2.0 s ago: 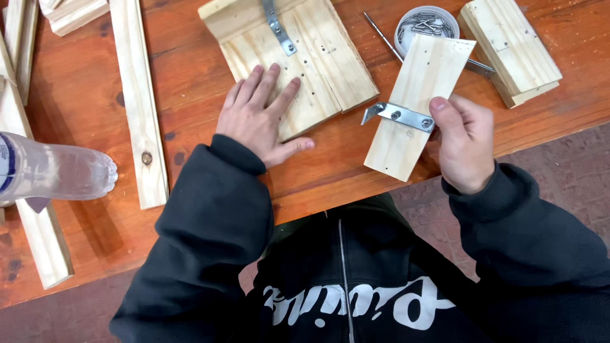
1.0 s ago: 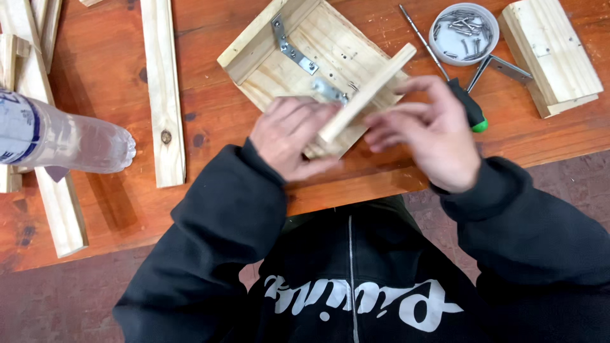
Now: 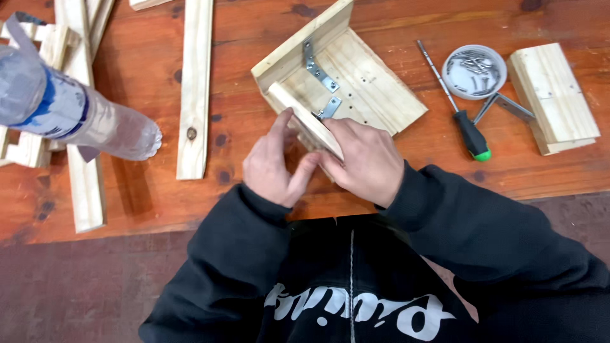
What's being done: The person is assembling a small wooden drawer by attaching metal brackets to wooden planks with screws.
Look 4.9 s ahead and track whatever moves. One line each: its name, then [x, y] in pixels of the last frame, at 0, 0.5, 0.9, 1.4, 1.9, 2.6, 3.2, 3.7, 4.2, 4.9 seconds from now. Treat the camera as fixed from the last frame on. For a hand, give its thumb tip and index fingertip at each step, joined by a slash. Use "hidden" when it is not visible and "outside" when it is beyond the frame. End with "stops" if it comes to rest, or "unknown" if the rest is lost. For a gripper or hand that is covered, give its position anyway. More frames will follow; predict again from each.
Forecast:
wooden drawer base with attached wall and bracket: [343, 84] [335, 89] [374, 101] [378, 101] [373, 96] [379, 101] stops
short wooden plank with metal bracket: [307, 122] [305, 130] [313, 94] [328, 65] [321, 60] [330, 61] stops
left hand: [318, 150]/[288, 109] [340, 167]/[290, 105] [327, 125]/[315, 67] [313, 87]/[314, 60] [309, 83]/[309, 56] [327, 84]/[317, 58] [329, 82]/[317, 58] [330, 83]/[317, 56] stops
right hand: [322, 152]/[322, 124] [375, 137]/[385, 104] [369, 197]/[379, 159] [357, 137]/[360, 114] [344, 137]/[347, 111] [345, 138]/[349, 113] [357, 130]/[362, 117] [465, 109]/[463, 104] [469, 91]/[460, 90] [476, 64]/[473, 60]

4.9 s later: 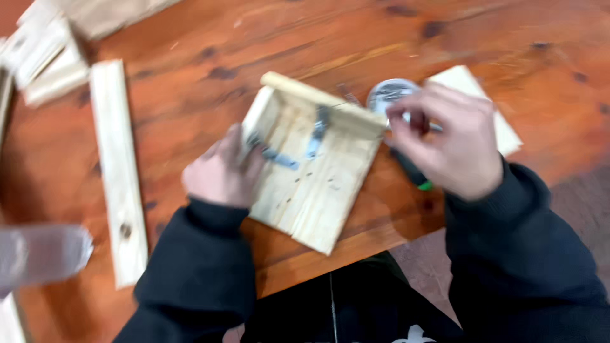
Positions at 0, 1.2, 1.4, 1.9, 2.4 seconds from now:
right hand: [390, 117]/[387, 115] [272, 156]/[269, 151] [272, 156]/[268, 149] [267, 159]/[269, 147] [267, 160]/[270, 147]

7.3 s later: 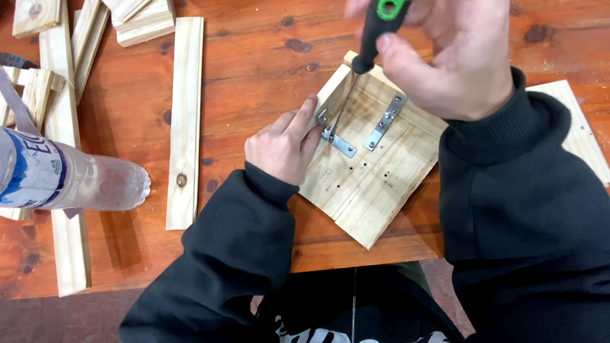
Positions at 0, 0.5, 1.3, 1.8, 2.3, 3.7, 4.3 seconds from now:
screwdriver with black and green handle: [361, 63] [356, 69] [349, 69] [350, 72] [358, 68] [340, 80] [344, 79]
right hand: [377, 28]/outside [350, 32]/outside [354, 50]/outside [344, 50]/outside [347, 40]/outside [351, 54]/outside [360, 47]/outside

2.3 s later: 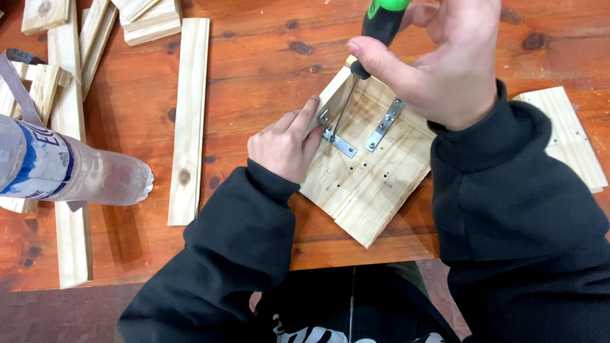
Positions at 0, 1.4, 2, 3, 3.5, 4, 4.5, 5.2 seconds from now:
short wooden plank with metal bracket: [324, 108] [324, 110] [323, 109] [326, 109] [320, 107] [313, 116] stops
screwdriver with black and green handle: [360, 69] [343, 78] [347, 77] [359, 74] [362, 76] [350, 72] [353, 66] [541, 99]
left hand: [320, 127]/[314, 97] [319, 127]/[313, 97] [318, 129]/[313, 98] [322, 128]/[314, 98] [343, 141]/[318, 102] [362, 253]/[381, 192] [363, 243]/[378, 190] [370, 244]/[382, 190]
right hand: [351, 41]/outside [354, 54]/[370, 2] [363, 47]/outside [356, 41]/[399, 10] [349, 37]/[406, 13] [349, 50]/[386, 57] [359, 52]/[373, 39] [578, 102]/outside

